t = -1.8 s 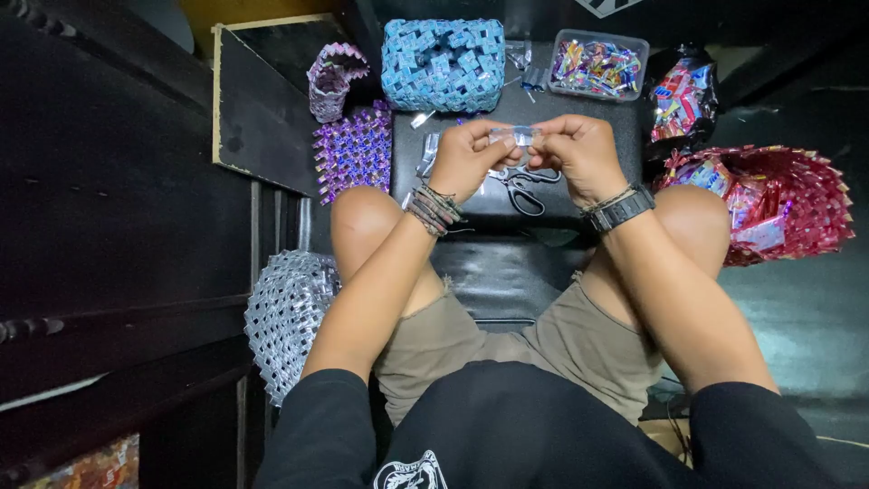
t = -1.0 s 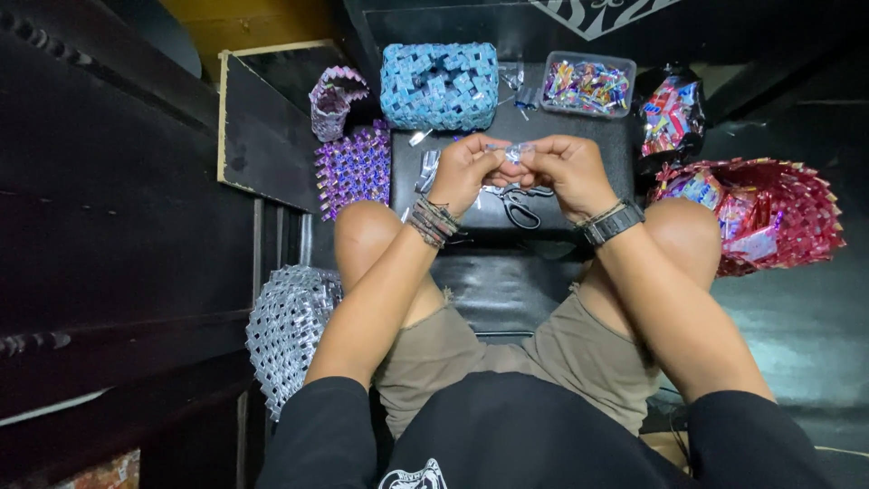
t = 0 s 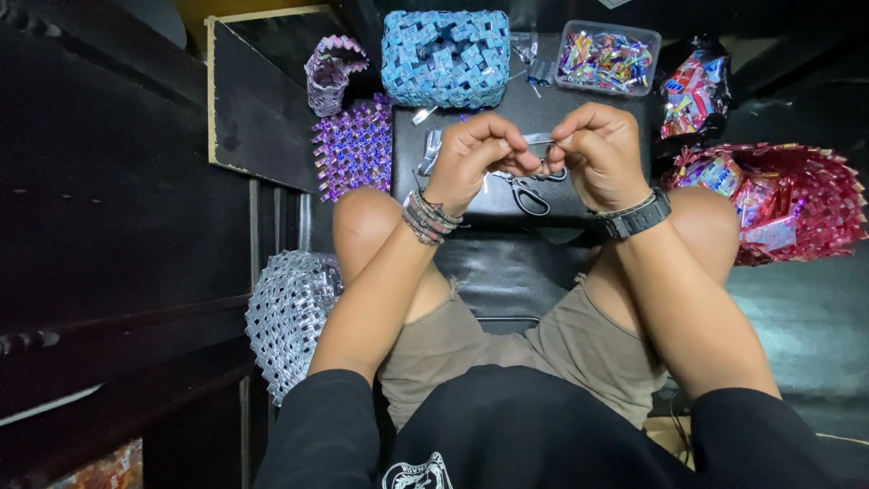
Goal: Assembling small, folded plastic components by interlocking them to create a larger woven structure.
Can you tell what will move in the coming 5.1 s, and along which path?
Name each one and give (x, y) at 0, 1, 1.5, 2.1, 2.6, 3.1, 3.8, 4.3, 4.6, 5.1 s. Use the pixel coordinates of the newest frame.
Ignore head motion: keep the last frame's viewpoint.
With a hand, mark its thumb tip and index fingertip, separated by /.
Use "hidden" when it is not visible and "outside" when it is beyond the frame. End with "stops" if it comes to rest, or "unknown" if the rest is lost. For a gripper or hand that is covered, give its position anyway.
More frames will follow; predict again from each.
small silver plastic wrapper strip: (536, 139) (532, 169) (535, 168) (529, 144) (535, 134) (533, 129) (535, 137) (531, 140) (534, 145) (537, 147)
left hand: (507, 139)/(520, 141) (520, 157)/(526, 177) (524, 167)/(528, 185) (522, 149)/(528, 162) (525, 143)/(534, 152) (524, 137)/(535, 143) (523, 145)/(536, 153) (523, 150)/(531, 159) (528, 153)/(539, 157) (531, 154)/(541, 170)
right hand: (561, 137)/(560, 134) (556, 166)/(546, 173) (557, 158)/(546, 165) (535, 140)/(536, 148) (535, 126)/(540, 133) (536, 118)/(534, 124) (547, 114)/(543, 137) (537, 130)/(539, 141) (544, 125)/(547, 141) (543, 130)/(548, 145)

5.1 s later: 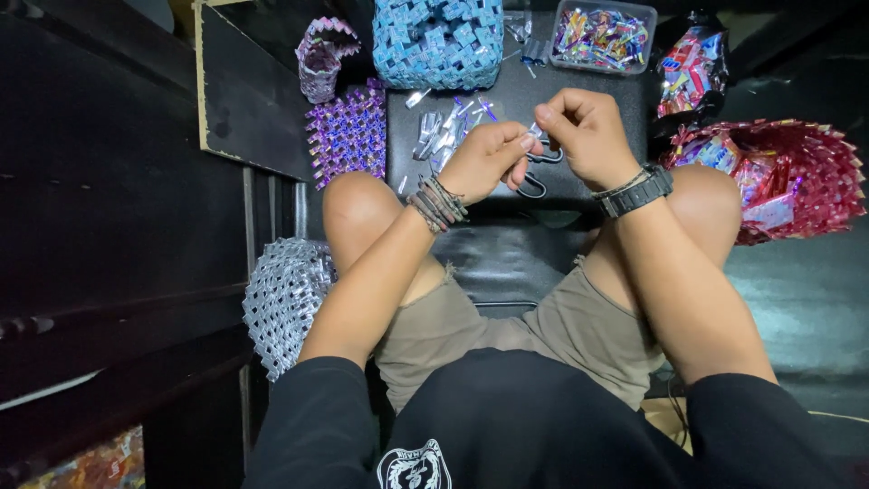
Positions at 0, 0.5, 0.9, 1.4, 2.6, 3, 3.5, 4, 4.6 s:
small silver plastic wrapper strip: (534, 132) (528, 136) (536, 129) (535, 132) (534, 110) (542, 106) (537, 114) stops
left hand: (528, 139)/(538, 156) (513, 112)/(534, 164) (523, 132)/(524, 163) (525, 134)/(528, 165) (521, 123)/(530, 150) (526, 124)/(531, 154) (528, 122)/(533, 152) (526, 125)/(534, 142) (509, 122)/(523, 146)
right hand: (540, 114)/(545, 129) (540, 111)/(544, 126) (545, 109)/(548, 124) (541, 108)/(546, 126) (536, 98)/(530, 120) (530, 99)/(534, 121) (552, 97)/(529, 106) (558, 90)/(533, 101) (562, 82)/(531, 101)

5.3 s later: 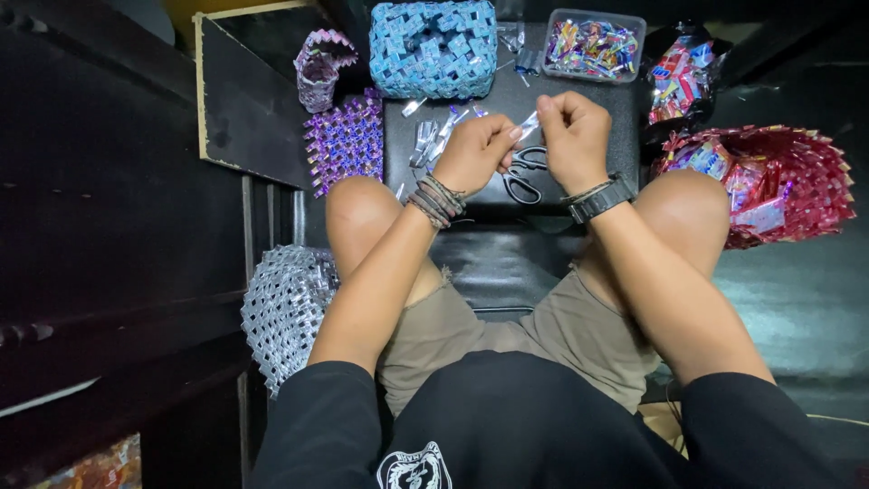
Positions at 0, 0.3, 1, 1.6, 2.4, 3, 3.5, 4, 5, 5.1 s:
small silver plastic wrapper strip: (528, 125) (525, 124) (520, 126) (512, 121) (509, 116) (507, 109) (501, 114) (510, 101) (501, 119) (503, 120)
left hand: (512, 132)/(513, 152) (508, 131)/(504, 149) (503, 131)/(503, 147) (509, 140)/(500, 114) (509, 132)/(507, 123) (508, 127)/(509, 127) (500, 128)/(498, 132) (500, 127)/(500, 114) (499, 129)/(508, 124) (502, 131)/(508, 128)
right hand: (545, 101)/(540, 120) (548, 100)/(541, 125) (537, 105)/(525, 121) (542, 110)/(532, 129) (532, 119)/(528, 130) (524, 121)/(520, 139) (515, 132)/(514, 136) (516, 128)/(515, 122) (516, 126)/(518, 128) (518, 128)/(517, 130)

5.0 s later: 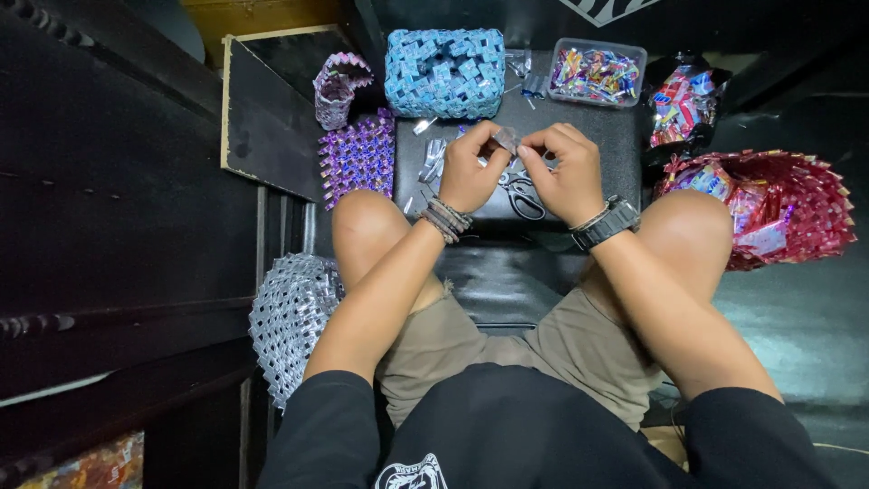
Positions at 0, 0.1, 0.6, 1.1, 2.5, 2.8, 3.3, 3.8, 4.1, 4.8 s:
small silver plastic wrapper strip: (506, 139) (509, 140) (507, 143) (508, 146) (512, 127) (523, 127) (524, 125) (546, 175) (558, 239) (555, 211)
left hand: (504, 148)/(513, 144) (508, 150)/(513, 147) (502, 146)/(504, 152) (504, 144)/(515, 164) (488, 134)/(488, 118) (495, 127)/(499, 121) (497, 126)/(513, 115) (534, 180)/(524, 175) (518, 250)/(519, 231) (539, 214)/(522, 221)
right hand: (521, 145)/(522, 147) (522, 147)/(522, 150) (524, 152)/(529, 154) (520, 168)/(521, 160) (520, 130)/(524, 117) (545, 126)/(552, 121) (548, 126)/(543, 122) (569, 181)/(572, 178) (609, 247)/(604, 242) (573, 213)/(580, 221)

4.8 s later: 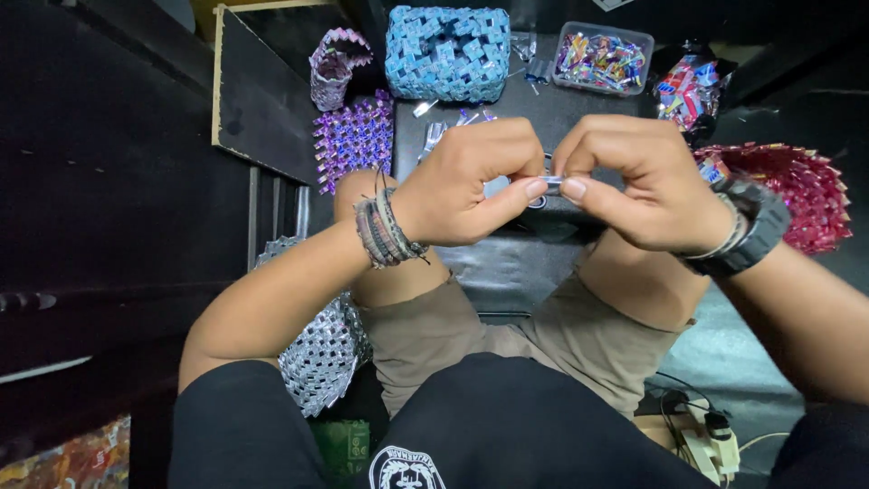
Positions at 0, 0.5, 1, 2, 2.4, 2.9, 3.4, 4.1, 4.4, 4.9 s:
small silver plastic wrapper strip: (553, 182) (538, 192) (530, 145) (518, 135) (517, 138) (517, 123) (519, 107) (528, 135) (525, 140) (520, 145)
left hand: (536, 184)/(518, 192) (525, 189)/(509, 193) (527, 148)/(527, 136) (513, 142)/(511, 129) (504, 144)/(505, 139) (494, 136)/(494, 128) (520, 144)/(520, 124) (514, 134)/(518, 124) (512, 137)/(513, 132) (516, 154)/(513, 143)
right hand: (571, 185)/(578, 194) (550, 188)/(564, 203) (543, 144)/(549, 137) (523, 147)/(526, 131) (529, 140)/(530, 125) (543, 123)/(538, 108) (528, 134)/(526, 100) (537, 138)/(529, 118) (525, 150)/(525, 132) (529, 146)/(527, 139)

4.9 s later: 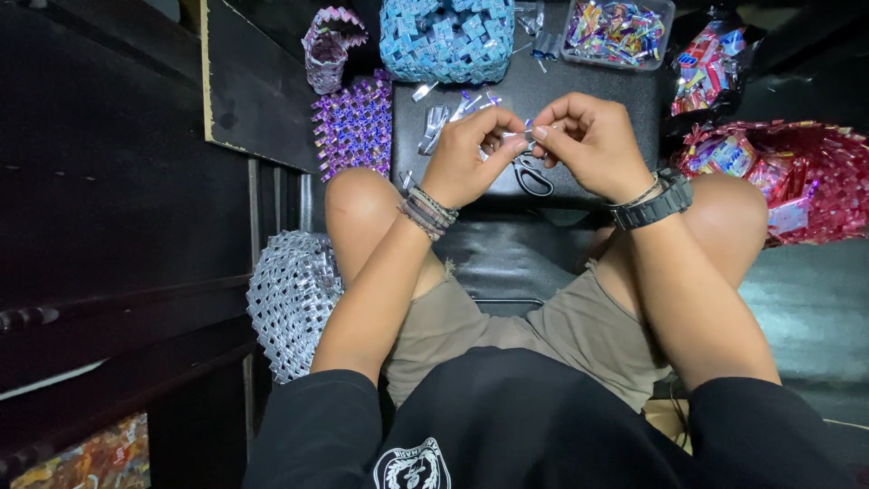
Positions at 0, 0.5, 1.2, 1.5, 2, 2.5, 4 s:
small silver plastic wrapper strip: (528, 133) (522, 135) (521, 125) (518, 118) (521, 125) stops
left hand: (525, 143)/(521, 132) (510, 135)/(510, 139) (504, 130)/(506, 132) (496, 122)/(507, 97) (512, 127)/(514, 127) (502, 121)/(500, 110) (516, 139)/(515, 118)
right hand: (538, 133)/(537, 125) (535, 142)/(531, 134) (538, 126)/(544, 122) (541, 119)/(553, 109) (532, 130)/(531, 121) (535, 120)/(543, 106) (542, 128)/(543, 120)

